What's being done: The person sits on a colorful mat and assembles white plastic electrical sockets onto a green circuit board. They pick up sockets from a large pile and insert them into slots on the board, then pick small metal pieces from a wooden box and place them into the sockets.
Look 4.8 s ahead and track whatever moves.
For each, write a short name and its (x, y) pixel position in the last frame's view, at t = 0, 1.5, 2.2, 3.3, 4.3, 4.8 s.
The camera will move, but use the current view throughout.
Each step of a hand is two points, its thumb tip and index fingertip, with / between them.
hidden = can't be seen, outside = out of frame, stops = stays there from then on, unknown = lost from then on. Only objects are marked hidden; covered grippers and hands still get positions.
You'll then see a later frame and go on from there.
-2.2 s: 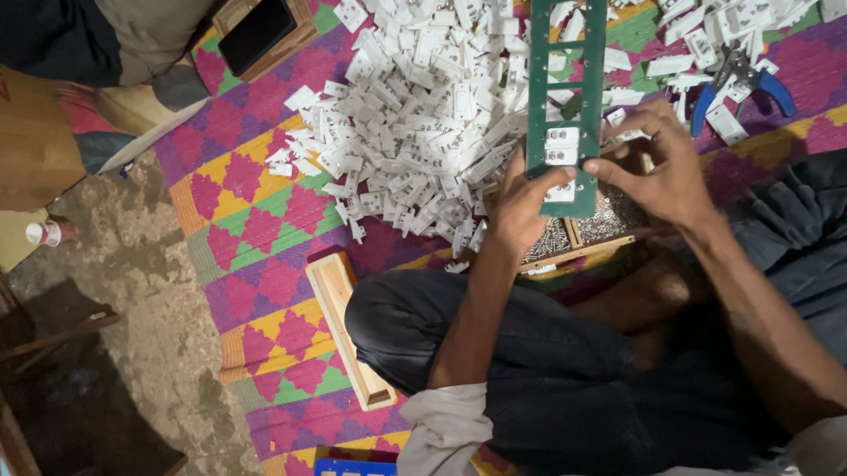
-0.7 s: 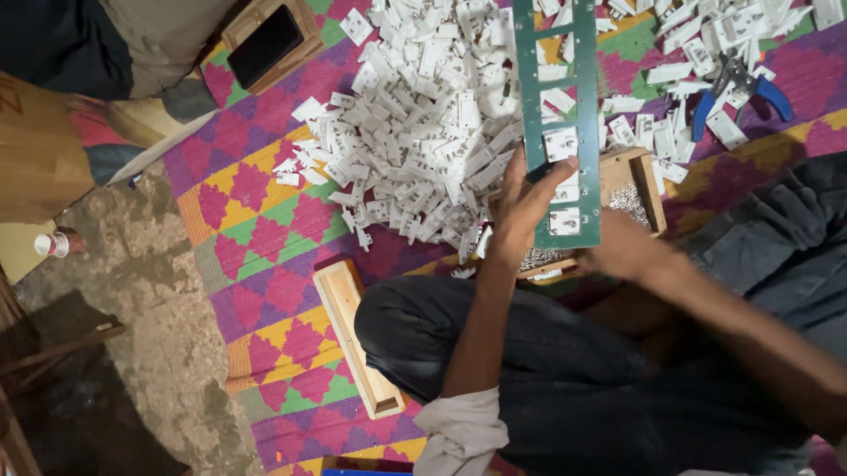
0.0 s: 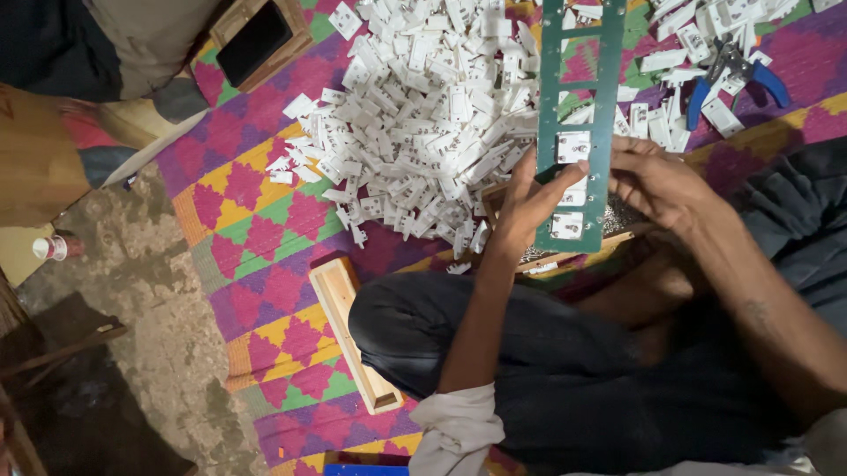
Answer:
green slotted board: (577, 116) (555, 135) (556, 131) (524, 130) (553, 135) (553, 131)
left hand: (582, 169)/(572, 143) (570, 172)/(571, 162) (568, 166)/(566, 152) (521, 141)/(523, 123) (564, 145)/(550, 115) (566, 145)/(551, 116)
right hand: (597, 154)/(583, 151) (607, 162)/(609, 155) (581, 176)/(595, 161) outside (609, 173)/(596, 156) (557, 240)/(541, 222)

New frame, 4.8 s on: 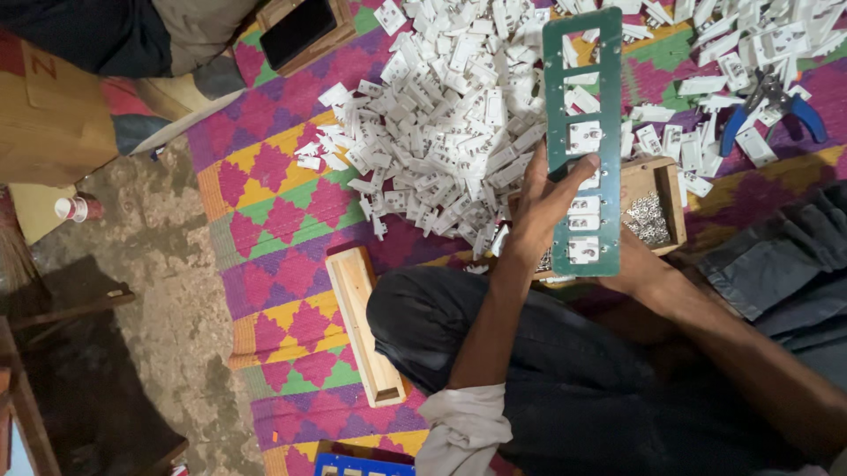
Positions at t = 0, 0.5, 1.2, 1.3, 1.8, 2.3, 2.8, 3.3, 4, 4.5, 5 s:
green slotted board: (584, 145) (595, 159) (596, 160) (594, 160) (596, 168) (573, 173) (583, 182) (585, 185) (594, 192) (596, 189) (597, 185)
white square socket: (584, 136) (596, 149) (597, 151) (596, 151) (598, 162) (574, 160) (585, 162) (585, 161) (599, 174) (595, 167) (597, 162)
left hand: (596, 160)/(582, 130) (607, 170)/(592, 137) (605, 176)/(586, 142) (606, 175)/(593, 142) (603, 181)/(595, 144) (587, 181)/(573, 148) (595, 181)/(584, 147) (594, 184)/(580, 168) (602, 196)/(599, 165) (606, 189)/(602, 171) (604, 185)/(602, 164)
right hand: (574, 254)/(560, 235) (629, 160)/(621, 152) (627, 157)/(648, 123) (622, 159)/(641, 122) (642, 170)/(649, 179) (629, 225)/(640, 215) (632, 202)/(634, 188) (640, 185)/(632, 174) (627, 181)/(622, 172) (624, 179)/(635, 168) (630, 184)/(641, 161)

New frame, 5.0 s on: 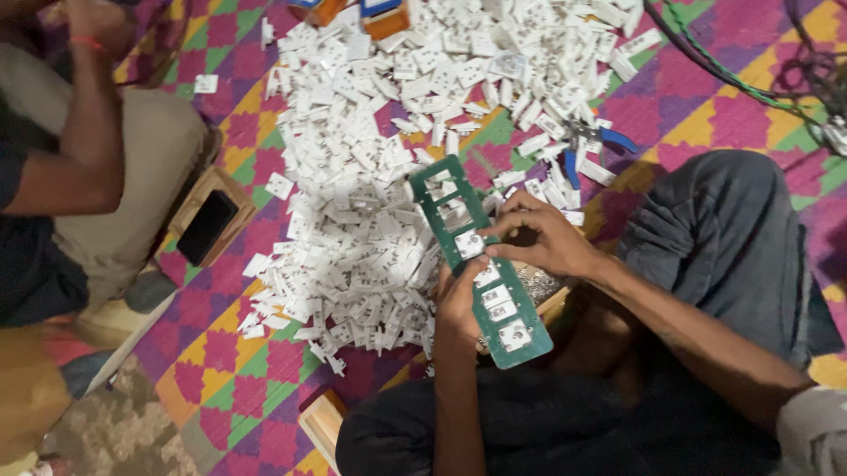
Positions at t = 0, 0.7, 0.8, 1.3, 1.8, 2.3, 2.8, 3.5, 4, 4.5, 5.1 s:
green slotted board: (478, 260) (467, 250) (466, 260) (446, 275) (458, 271) (482, 274) (471, 268) (492, 287) (484, 283) (473, 286) (493, 285)
white square socket: (468, 243) (456, 234) (453, 240) (431, 254) (447, 251) (482, 261) (467, 245) (489, 264) (480, 264) (467, 264) (493, 266)
narrow white switch module: hidden hidden hidden hidden (519, 192) (484, 228) (457, 218) (486, 237) (476, 236) (460, 239) (487, 241)
left hand: (482, 260)/(474, 242) (422, 246)/(452, 214) (422, 245)/(455, 213) (399, 260)/(426, 237) (413, 249)/(446, 227) (451, 250)/(495, 235) (435, 247)/(469, 222) (452, 256)/(498, 238) (450, 258)/(486, 235) (438, 256)/(470, 240) (471, 258)/(481, 239)
right hand: (493, 256)/(492, 235) (509, 263)/(510, 254) (508, 240)/(505, 238) (520, 200)/(501, 186) (531, 180)/(515, 179) (511, 240)/(490, 208) (523, 306)/(509, 295) (513, 248)/(497, 226) (516, 222)/(501, 197) (532, 284)/(532, 275) (510, 248)/(503, 242)

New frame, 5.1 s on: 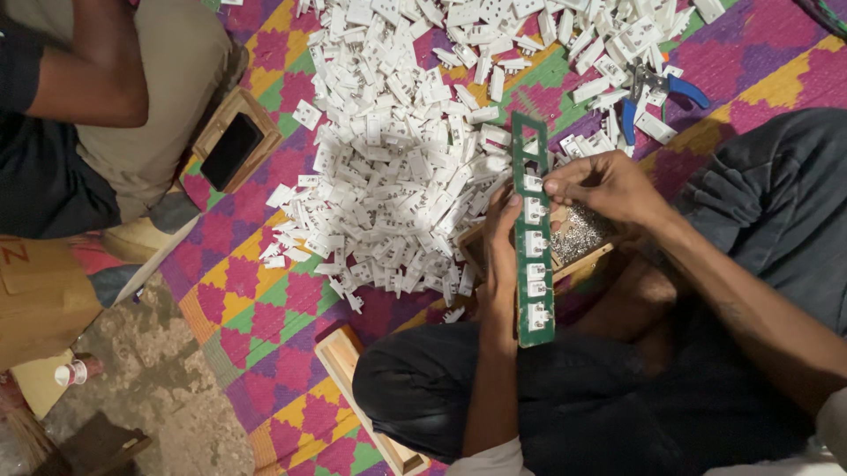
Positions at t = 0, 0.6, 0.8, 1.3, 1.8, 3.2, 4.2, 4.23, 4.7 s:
green slotted board: (533, 230) (525, 228) (525, 227) (521, 226) (525, 229) (549, 253) (552, 252) (554, 251) (542, 250)
white square socket: (535, 210) (523, 207) (524, 206) (518, 207) (524, 211) (542, 234) (548, 232) (551, 232) (538, 232)
narrow white switch module: (532, 182) (520, 177) (520, 177) (514, 178) (521, 182) (532, 210) (543, 208) (546, 208) (534, 209)
left hand: (513, 200)/(525, 180) (488, 198)/(525, 185) (491, 201)/(524, 181) (483, 201)/(524, 186) (489, 202)/(528, 185) (507, 230)/(529, 216) (520, 218)/(549, 211) (522, 218)/(547, 209) (508, 223)/(536, 212)
right hand: (555, 192)/(548, 186) (541, 190)/(548, 173) (541, 186)/(538, 175) (541, 196)/(549, 183) (541, 189)/(547, 183) (559, 210)/(554, 202) (566, 210)/(558, 191) (566, 210)/(559, 191) (567, 195)/(565, 185)

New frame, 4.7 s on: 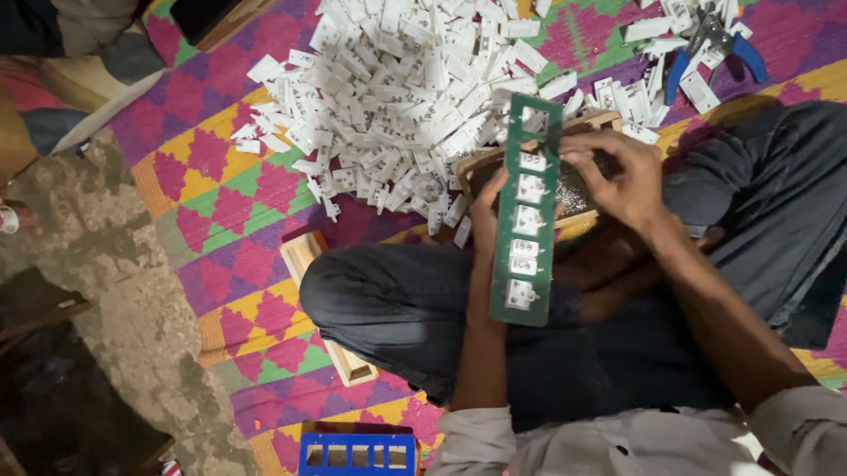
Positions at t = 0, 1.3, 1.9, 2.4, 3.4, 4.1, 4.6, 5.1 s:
green slotted board: (528, 208) (529, 203) (532, 215) (535, 210) (540, 204) stops
white square socket: (529, 188) (530, 185) (534, 201) (536, 192) stops
narrow white switch module: (532, 161) (530, 156) (536, 170) (538, 164) (549, 161) (552, 159) (555, 163) (547, 159)
left hand: (501, 171)/(533, 165) (494, 171)/(523, 164) (509, 180)/(537, 168) (515, 174)/(531, 158) (524, 179)/(540, 154) (525, 176)/(541, 151) (530, 180)/(542, 153) (516, 175)/(544, 154)
right hand: (571, 154)/(571, 142) (552, 177)/(560, 166) (625, 109)/(645, 89) (565, 161)/(568, 133) (568, 165)/(554, 154) (573, 162)/(560, 151) stops

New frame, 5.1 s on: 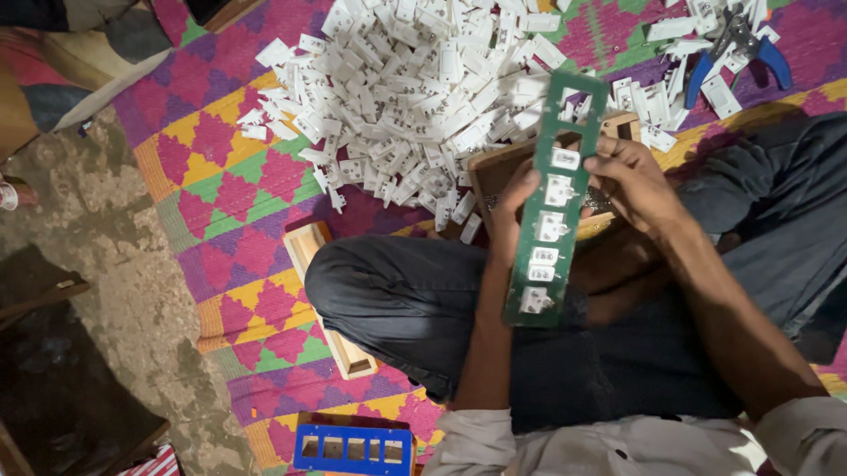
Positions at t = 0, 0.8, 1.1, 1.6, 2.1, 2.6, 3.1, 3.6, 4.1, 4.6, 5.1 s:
green slotted board: (556, 201) (485, 207) (508, 207) (541, 206) (541, 203) (545, 201) (543, 201) (527, 206) (540, 207) stops
white square socket: (559, 190) (478, 183) (505, 185) (545, 192) (543, 191) (548, 192) (547, 192) (526, 188) (543, 191) stops
narrow white switch module: (565, 159) (469, 156) (500, 155) (553, 160) (550, 156) (553, 159) (554, 159) (527, 159) (545, 162) stops
left hand: (533, 174)/(563, 153) (442, 177)/(489, 163) (471, 175)/(515, 164) (512, 175)/(552, 162) (510, 173)/(552, 163) (513, 178)/(548, 148) (517, 174)/(551, 146) (499, 169)/(538, 165) (522, 171)/(543, 150) (517, 171)/(539, 145) (512, 173)/(539, 144)
right hand: (588, 159)/(574, 149) (537, 224)/(534, 205) (546, 198)/(545, 194) (568, 174)/(556, 160) (600, 134)/(567, 138) (588, 142)/(558, 147) (585, 147)/(556, 149) (575, 189)/(572, 174) (574, 171)/(566, 159) (563, 169)/(569, 160) (564, 168)/(565, 153)

